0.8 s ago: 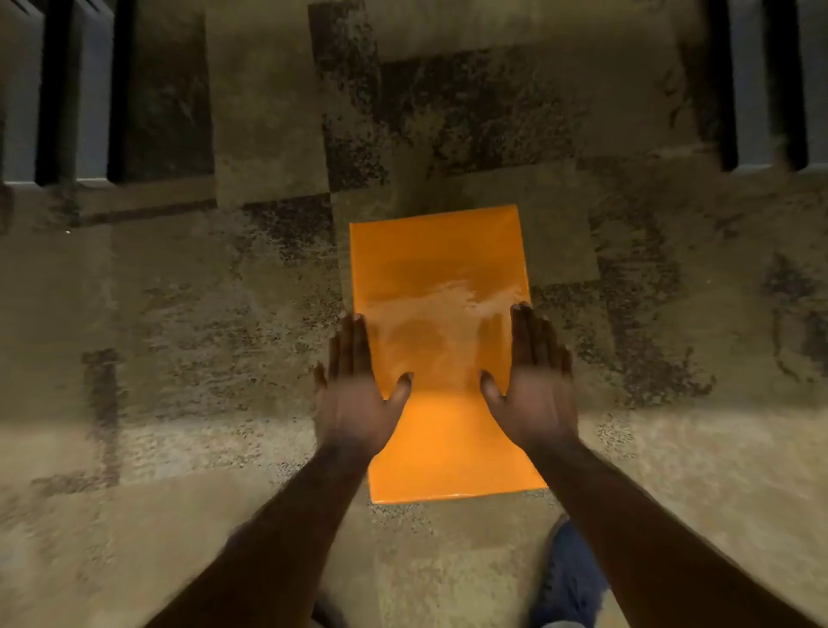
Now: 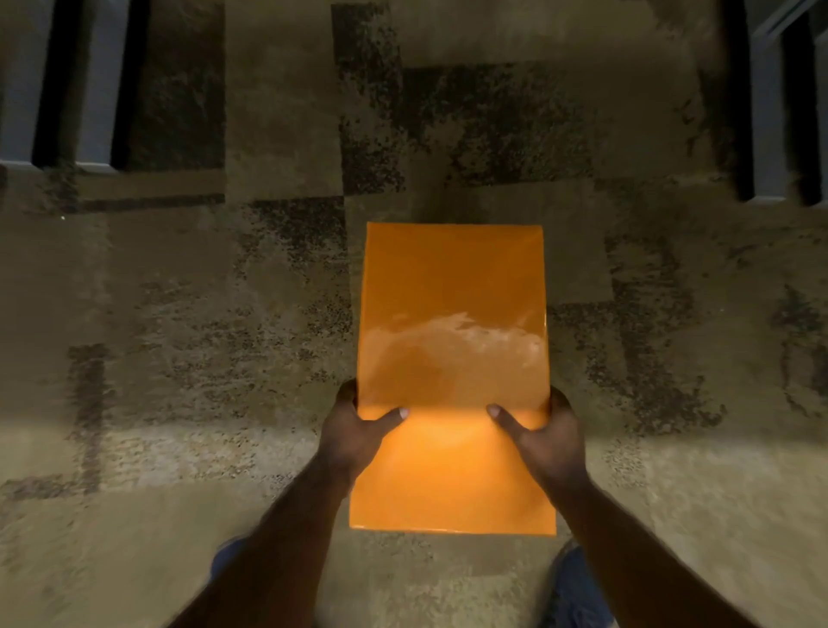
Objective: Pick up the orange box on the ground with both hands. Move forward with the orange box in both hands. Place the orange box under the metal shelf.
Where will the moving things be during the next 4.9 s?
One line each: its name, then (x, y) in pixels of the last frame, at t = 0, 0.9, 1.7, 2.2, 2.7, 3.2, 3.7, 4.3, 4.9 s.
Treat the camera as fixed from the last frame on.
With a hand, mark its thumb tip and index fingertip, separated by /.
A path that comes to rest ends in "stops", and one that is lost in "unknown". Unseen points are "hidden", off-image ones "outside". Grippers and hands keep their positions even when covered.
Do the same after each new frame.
orange box: (454, 373) (192, 326) (242, 154) (257, 175) (254, 174) (240, 157) (180, 84) (139, 50) (142, 28)
left hand: (405, 409)/(375, 384) (96, 377)/(88, 337) (184, 182)/(164, 164) (208, 200)/(193, 188) (203, 212)/(164, 197) (183, 217)/(171, 211) (129, 149)/(125, 150) (87, 105)/(86, 106) (84, 74)/(85, 65)
right hand: (490, 407)/(530, 389) (226, 374)/(312, 337) (274, 192)/(332, 187) (288, 207)/(342, 196) (300, 201)/(359, 180) (279, 211)/(322, 190) (225, 134)/(272, 123) (186, 92)/(232, 85) (182, 72)/(228, 66)

